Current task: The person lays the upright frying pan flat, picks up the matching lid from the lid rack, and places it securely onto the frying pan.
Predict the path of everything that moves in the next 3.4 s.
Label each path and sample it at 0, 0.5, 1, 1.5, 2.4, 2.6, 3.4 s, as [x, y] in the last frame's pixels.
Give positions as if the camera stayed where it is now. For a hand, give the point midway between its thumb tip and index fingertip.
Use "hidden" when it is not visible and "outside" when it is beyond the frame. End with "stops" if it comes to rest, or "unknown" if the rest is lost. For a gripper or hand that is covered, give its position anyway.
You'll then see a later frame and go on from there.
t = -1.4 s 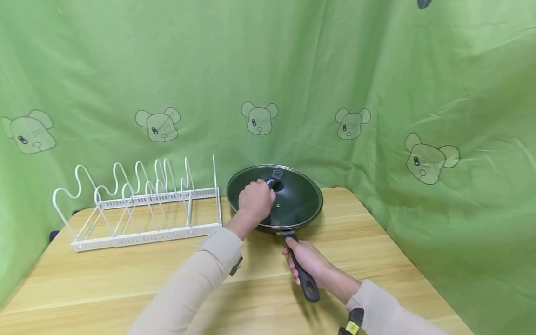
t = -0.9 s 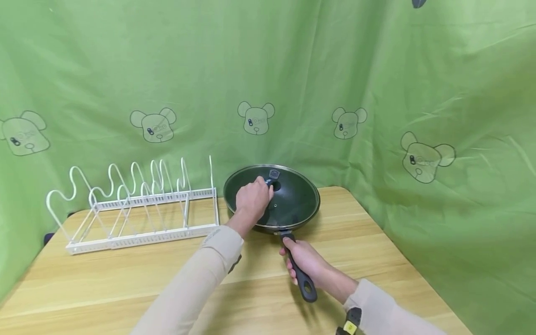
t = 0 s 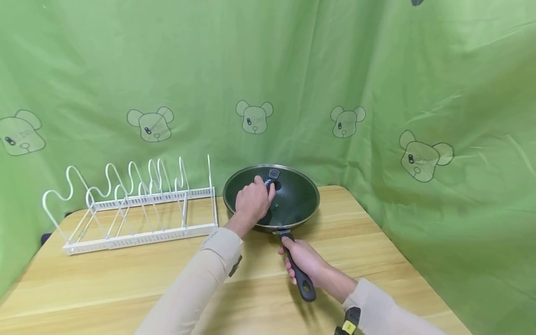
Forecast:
left hand: [279, 186] [278, 191] [275, 192] [275, 193] [224, 212] [213, 219] unknown

